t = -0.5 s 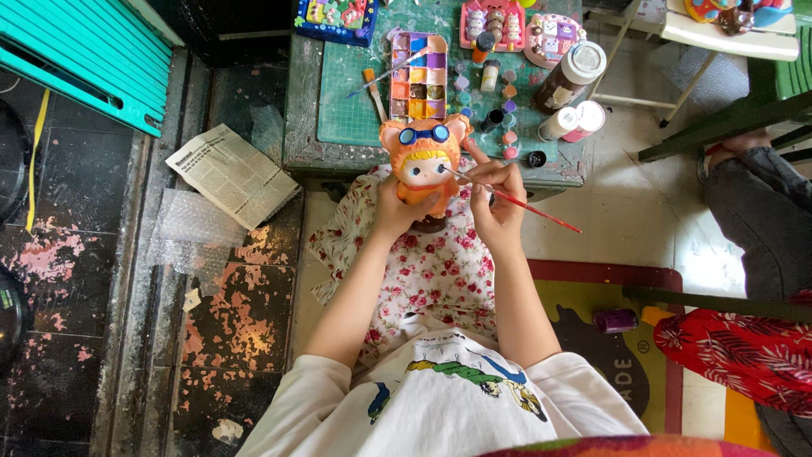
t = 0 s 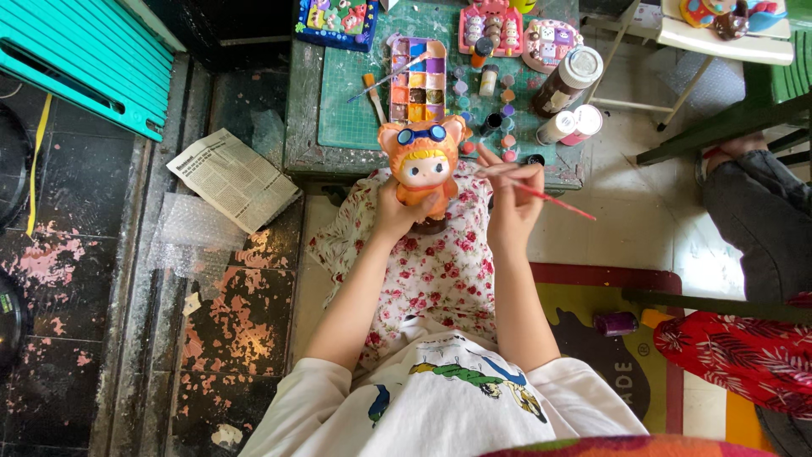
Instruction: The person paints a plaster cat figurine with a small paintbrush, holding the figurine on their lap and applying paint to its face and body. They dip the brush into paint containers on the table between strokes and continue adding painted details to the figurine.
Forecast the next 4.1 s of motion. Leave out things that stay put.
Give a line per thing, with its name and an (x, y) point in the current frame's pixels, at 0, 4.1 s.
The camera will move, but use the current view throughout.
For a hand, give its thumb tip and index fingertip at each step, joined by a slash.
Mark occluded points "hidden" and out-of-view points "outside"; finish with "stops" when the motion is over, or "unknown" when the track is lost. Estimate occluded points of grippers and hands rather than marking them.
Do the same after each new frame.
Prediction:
orange plaster cat figurine: (425, 170) (374, 99)
left hand: (436, 193)/(426, 172) (391, 108)/(383, 103)

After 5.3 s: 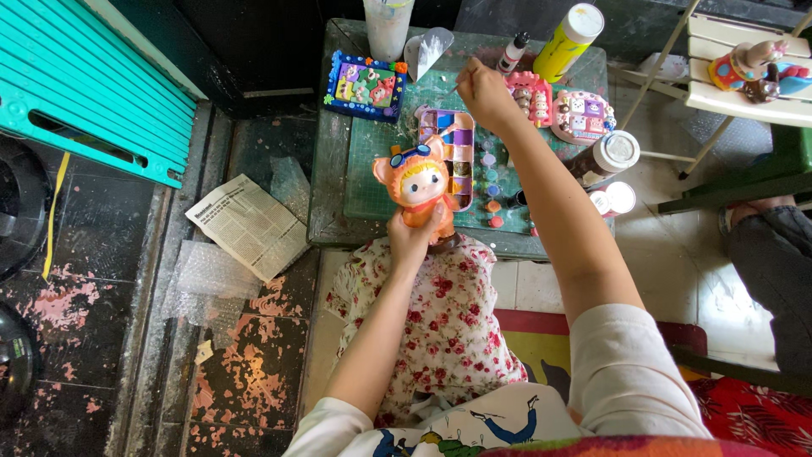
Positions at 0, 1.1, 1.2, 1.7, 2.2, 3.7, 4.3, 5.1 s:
orange plaster cat figurine: (420, 188) (350, 252) (349, 256) (347, 266) (353, 269) (341, 269) (360, 261) (402, 249)
thin red paintbrush: hidden (398, 179) (403, 189) (398, 227) (415, 240) (429, 239) (433, 250) (516, 260)
left hand: (441, 201)/(428, 187) (374, 247)/(339, 238) (371, 252)/(338, 243) (367, 263)/(341, 252) (377, 268)/(352, 251) (358, 268)/(342, 251) (381, 261)/(361, 244) (429, 261)/(407, 240)
right hand: (456, 64)/(459, 67) (398, 178)/(403, 175) (400, 188)/(403, 186) (399, 235)/(398, 224) (408, 238)/(411, 233) (425, 241)/(430, 239) (433, 253)/(440, 252) (522, 268)/(521, 261)

